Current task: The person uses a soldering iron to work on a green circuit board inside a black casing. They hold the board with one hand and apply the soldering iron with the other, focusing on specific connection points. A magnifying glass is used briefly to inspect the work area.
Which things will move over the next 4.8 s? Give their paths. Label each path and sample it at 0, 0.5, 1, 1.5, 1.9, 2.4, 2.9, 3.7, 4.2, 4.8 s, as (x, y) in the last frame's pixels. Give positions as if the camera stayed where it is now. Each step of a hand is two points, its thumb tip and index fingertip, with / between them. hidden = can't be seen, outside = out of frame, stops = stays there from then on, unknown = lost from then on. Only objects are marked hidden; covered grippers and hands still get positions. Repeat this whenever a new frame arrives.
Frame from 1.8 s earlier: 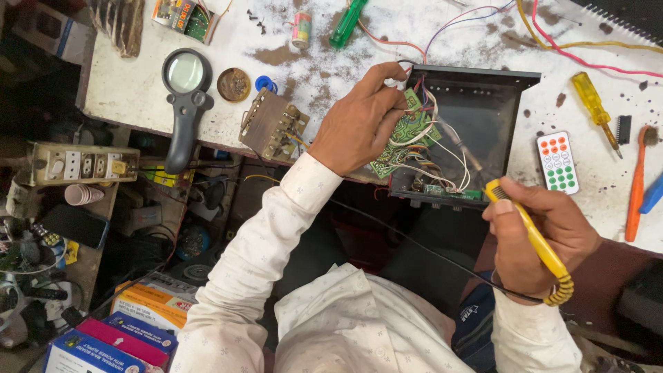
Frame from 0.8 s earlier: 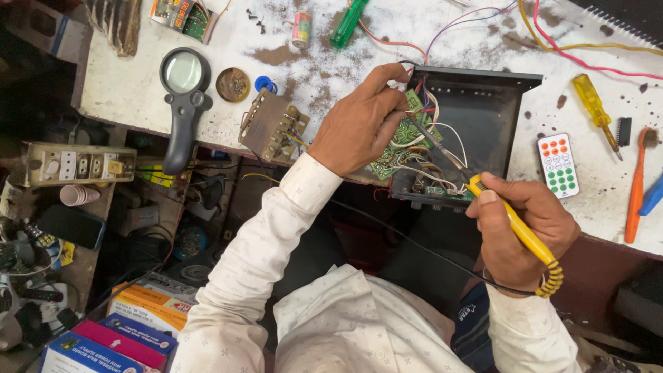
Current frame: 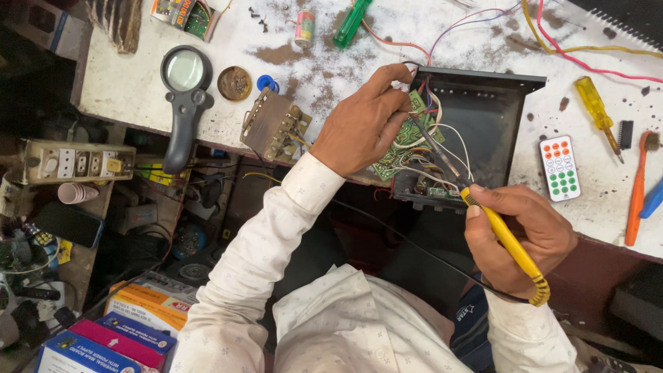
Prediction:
yellow soldering iron: (478, 203) (475, 202) (467, 204) (484, 212) (496, 213) (521, 214) (529, 211) (531, 218) (534, 221) (543, 224)
left hand: (405, 116)/(403, 110) (403, 117)/(403, 109) (405, 118)/(402, 109) (405, 117)/(402, 108) (405, 116)/(402, 110) (403, 117)/(400, 110) (388, 129)/(387, 111) (401, 126)/(395, 112) (409, 123)/(412, 103) (396, 122)/(389, 92)
right hand: (477, 207)/(478, 190) (474, 206)/(476, 189) (466, 212)/(467, 193) (485, 215)/(483, 202) (497, 216)/(499, 205) (522, 220)/(533, 204) (539, 231)/(551, 202) (537, 251)/(535, 211) (555, 235)/(548, 224) (567, 223)/(539, 237)

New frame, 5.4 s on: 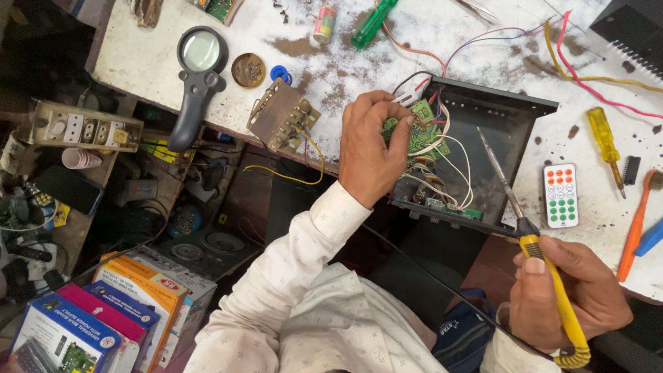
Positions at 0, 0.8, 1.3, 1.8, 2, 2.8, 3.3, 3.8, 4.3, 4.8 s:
yellow soldering iron: (531, 249) (537, 250) (532, 248) (528, 244) (525, 245) (517, 246) (518, 241) (511, 236) (489, 230) (472, 218)
right hand: (551, 261)/(532, 258) (553, 253)/(531, 256) (532, 263)/(524, 242) (533, 259)/(544, 234) (533, 264)/(545, 244) (532, 271)/(523, 252) (525, 261)/(541, 238) (517, 253)/(531, 227) (487, 235)/(498, 216) (468, 219)/(475, 202)

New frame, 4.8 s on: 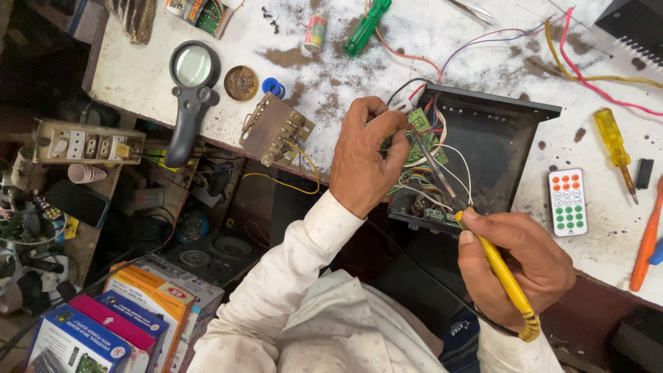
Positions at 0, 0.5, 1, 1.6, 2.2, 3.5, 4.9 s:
yellow soldering iron: (472, 229) (469, 226) (471, 227) (470, 226) (469, 225) (508, 241) (569, 238)
grey magnifying glass: (193, 98) (193, 98) (193, 98) (193, 98) (193, 98) (193, 98) (374, 206)
green circuit board: (412, 146) (413, 146) (412, 146) (413, 147) (413, 147) (411, 150) (395, 142)
left hand: (401, 137)/(403, 121) (401, 138)/(405, 119) (400, 137)/(401, 123) (401, 138)/(402, 121) (401, 137)/(403, 120) (399, 134)/(399, 120) (374, 241)/(353, 188)
right hand: (469, 230)/(475, 213) (466, 226)/(470, 211) (467, 227)/(473, 211) (467, 226)/(473, 210) (467, 225)/(471, 210) (510, 247)/(522, 232) (577, 265)/(587, 249)

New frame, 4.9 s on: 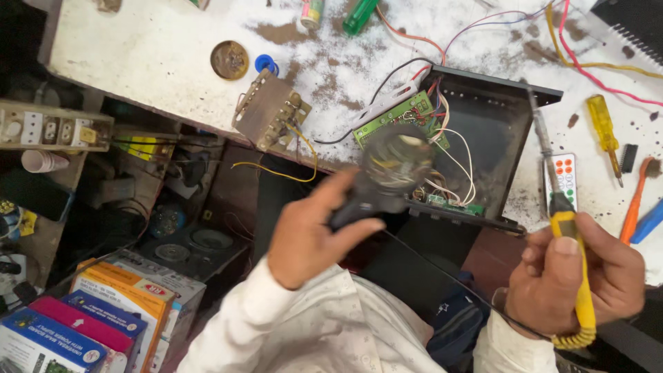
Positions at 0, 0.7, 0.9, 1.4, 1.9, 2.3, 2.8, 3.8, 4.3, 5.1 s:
yellow soldering iron: (564, 221) (535, 245) (524, 255) (514, 254) (516, 251) (528, 246) hidden hidden outside outside
grey magnifying glass: (375, 193) (409, 184) (408, 184) (407, 181) (406, 179) (402, 181) (359, 256) (96, 269) (138, 267) (169, 66)
left hand: (375, 228)/(353, 174) (413, 212)/(392, 183) (415, 214)/(393, 185) (415, 211)/(398, 182) (415, 212)/(398, 183) (410, 214)/(389, 188) (358, 284)/(370, 251) (119, 259)/(109, 243) (157, 269)/(157, 259) (149, 91)/(133, 89)
right hand: (571, 246)/(580, 231) (539, 247)/(542, 227) (535, 265)/(540, 243) (518, 265)/(515, 251) (519, 267)/(524, 247) (542, 256)/(553, 241) (491, 233)/(494, 207) unknown

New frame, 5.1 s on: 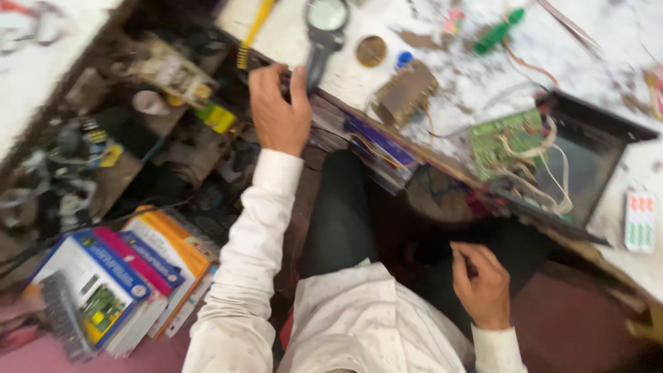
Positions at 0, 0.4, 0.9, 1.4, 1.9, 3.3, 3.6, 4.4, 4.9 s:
yellow transformer wire: (407, 167) (407, 167) (407, 167) (407, 167) (407, 167) (417, 136) (416, 135) (421, 157) (427, 163)
thin black wire: (479, 114) (479, 114) (479, 114) (479, 114) (475, 118) (458, 145) (458, 144) (461, 149) (463, 152)
left hand: (299, 59)/(284, 55) (242, 41)/(226, 33) (286, 187)/(282, 188) (388, 176)/(383, 145) (375, 157)/(376, 140) (429, 154)/(434, 148) (430, 154)/(434, 148) (425, 156)/(429, 149) (426, 166)/(431, 159)
right hand: (455, 253)/(454, 245) (433, 243)/(435, 228) (406, 229)/(414, 214) (402, 210)/(405, 206) (439, 154)/(442, 140) (446, 156)/(444, 158) (444, 157)/(445, 159) (445, 179)/(443, 157) (436, 168)/(445, 166)

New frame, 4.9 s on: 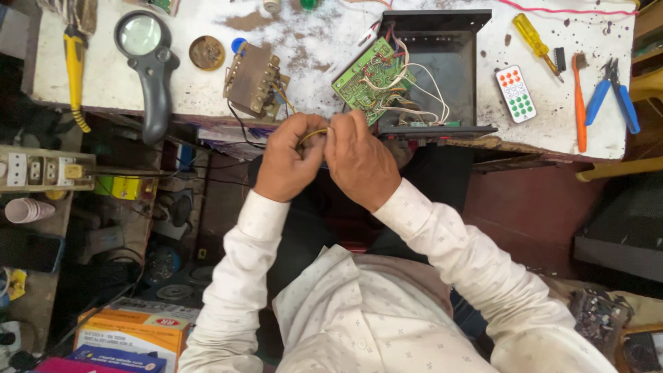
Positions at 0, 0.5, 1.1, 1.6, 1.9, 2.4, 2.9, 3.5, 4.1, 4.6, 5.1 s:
small white remote control: (516, 93) (516, 93) (516, 93) (516, 93) (516, 93) (516, 93) (516, 93) (516, 93) (516, 93) (516, 93) (558, 137)
yellow transformer wire: (309, 136) (293, 122) (292, 124) (292, 121) (294, 123) (297, 120) (298, 148) stops
left hand: (323, 136)/(323, 127) (329, 145)/(330, 136) (334, 143)/(334, 137) (326, 142)/(326, 135) (329, 145)/(329, 138) (316, 141)/(315, 132) (311, 178)/(285, 159) (313, 162)/(292, 147) (335, 177)/(325, 164) (355, 192)/(352, 180) (363, 217)/(363, 209)
right hand: (330, 135)/(337, 128) (349, 140)/(339, 149) (344, 140)/(342, 144) (342, 147)/(343, 136) (338, 142)/(340, 136) (358, 152)/(344, 161) (405, 149)/(387, 151) (404, 149)/(394, 148) (399, 150)/(395, 149) (503, 125)/(509, 127) (542, 128)/(546, 110)

